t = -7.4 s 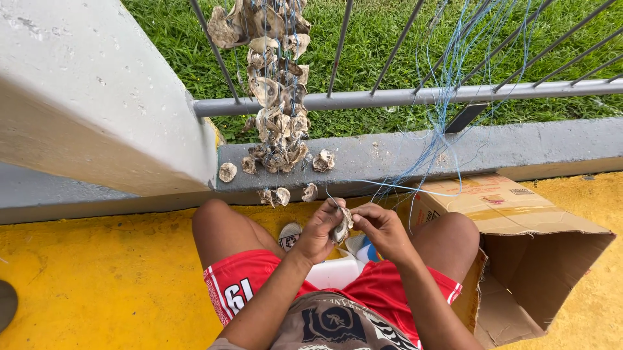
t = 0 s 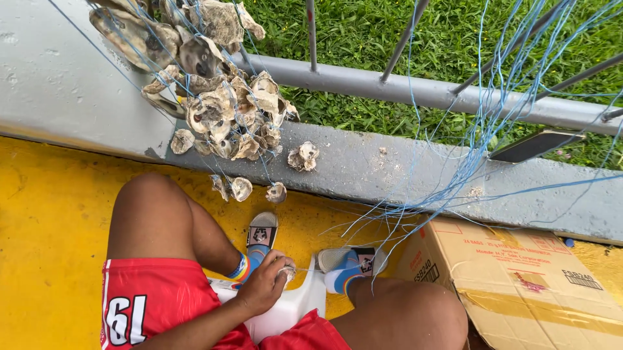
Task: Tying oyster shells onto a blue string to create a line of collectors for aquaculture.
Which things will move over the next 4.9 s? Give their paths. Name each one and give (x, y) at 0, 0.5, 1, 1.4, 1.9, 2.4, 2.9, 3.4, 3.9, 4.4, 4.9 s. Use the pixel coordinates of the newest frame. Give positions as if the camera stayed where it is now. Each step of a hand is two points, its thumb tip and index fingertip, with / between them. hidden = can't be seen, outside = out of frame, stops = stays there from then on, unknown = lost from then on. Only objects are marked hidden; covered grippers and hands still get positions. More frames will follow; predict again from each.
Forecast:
gray-white oyster shell: (286, 273) (290, 263) (305, 271) (302, 265) (303, 267) (302, 267) (303, 268) (303, 267) (304, 268) (301, 260) (290, 248)
small bunch of oyster shells: hidden hidden outside (362, 170) (359, 164) (345, 158) (345, 162) (346, 162) (344, 164) (350, 162) (350, 162)
blue string: (316, 269) hidden hidden hidden hidden hidden hidden hidden hidden (349, 252) (344, 249)
left hand: (285, 273)/(292, 265) (288, 256)/(291, 249) (298, 276)/(304, 268) (299, 281)/(307, 272) (300, 285)/(309, 274) (300, 283)/(309, 271) (300, 283)/(309, 272) (300, 283)/(309, 272) (300, 282)/(309, 271) (302, 256)/(308, 249) (291, 238)/(295, 229)

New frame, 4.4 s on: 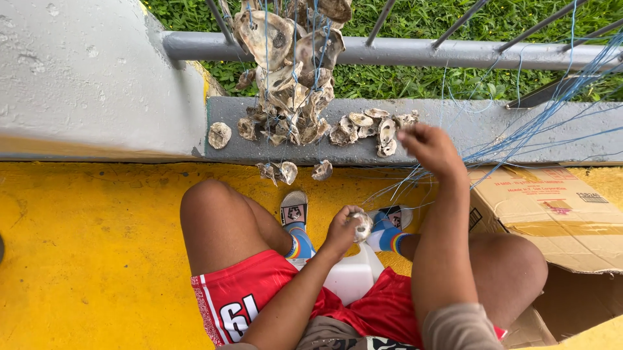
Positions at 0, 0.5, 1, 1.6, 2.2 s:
gray-white oyster shell: (360, 226) (357, 216) (373, 170) (382, 130) hidden
blue string: (404, 208) (409, 205) (411, 236) (386, 183) (408, 245)
left hand: (361, 221)/(363, 215) (354, 207)/(355, 199) (334, 195)/(338, 194) (345, 203)/(349, 203) (367, 254)/(368, 249)
right hand: (395, 144)/(396, 144) (369, 213)/(368, 205) (379, 171)/(381, 161) (376, 135)/(385, 124) (564, 301)/(549, 290)

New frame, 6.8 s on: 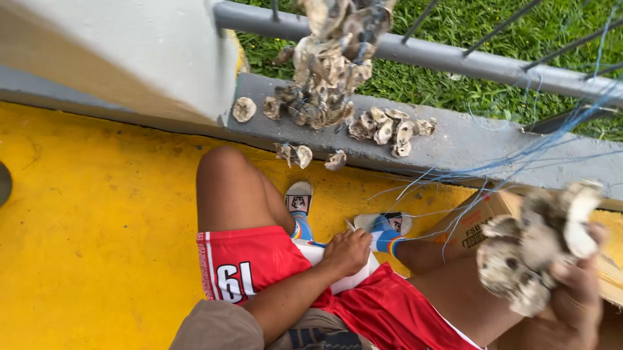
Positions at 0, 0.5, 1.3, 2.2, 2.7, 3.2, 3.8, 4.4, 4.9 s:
large bunch of oyster shells: (537, 248) (418, 156) (447, 128) (426, 139) stops
right hand: (554, 274)/(583, 244) (428, 166)/(446, 141) (446, 123)/(455, 109) (418, 141)/(433, 121) (412, 150)/(440, 125) (423, 151)/(445, 130) (443, 151)/(450, 140) (375, 95)/(378, 81) (361, 110)/(362, 97)

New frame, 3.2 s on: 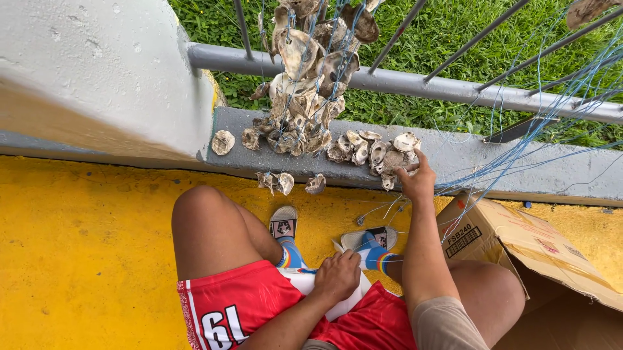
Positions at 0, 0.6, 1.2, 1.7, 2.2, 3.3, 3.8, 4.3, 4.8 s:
small gray shell piece: (360, 220) (360, 220) (360, 220) (360, 220) (360, 220) hidden hidden hidden (362, 184)
right hand: (397, 170)/(415, 149) (415, 169)/(421, 158) (346, 120)/(348, 107) (336, 132)/(336, 120) (343, 136)/(342, 137) (349, 237)/(349, 234) unknown

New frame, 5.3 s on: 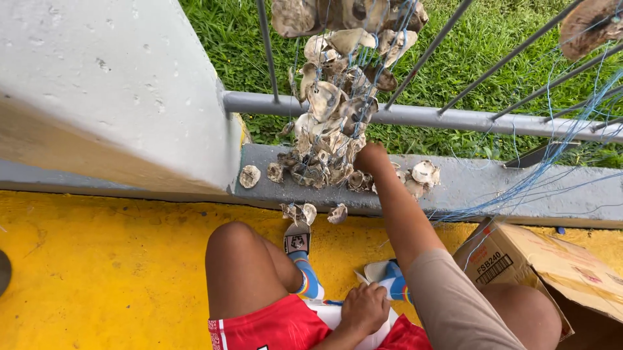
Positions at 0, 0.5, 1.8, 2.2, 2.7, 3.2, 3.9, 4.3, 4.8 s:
cupped oval oyster shell: hidden hidden (387, 274) (392, 258) (570, 297) (463, 233) (421, 242) (403, 245) (414, 259)
blue string: hidden hidden (404, 265) (440, 175) (506, 304) (488, 270) (534, 256) (486, 278) (474, 269)
large brown oyster shell: (591, 26) (591, 26) (591, 26) (596, 35) outside (603, 110) outside outside outside
left hand: (386, 298)/(381, 299) (385, 300)/(379, 302) (396, 291)/(397, 282) (388, 270)/(408, 237) (584, 296)/(597, 318) (464, 219)/(479, 227) (423, 234)/(435, 226) (396, 236)/(423, 234) (407, 253)/(430, 248)
right hand: (357, 164)/(362, 163) (392, 161)/(400, 156) (408, 273)/(402, 261) (466, 113)/(450, 120) (472, 314)/(459, 320) (539, 292)/(530, 283) (593, 301)/(590, 291) (531, 305)/(526, 295) (506, 289)/(502, 282)

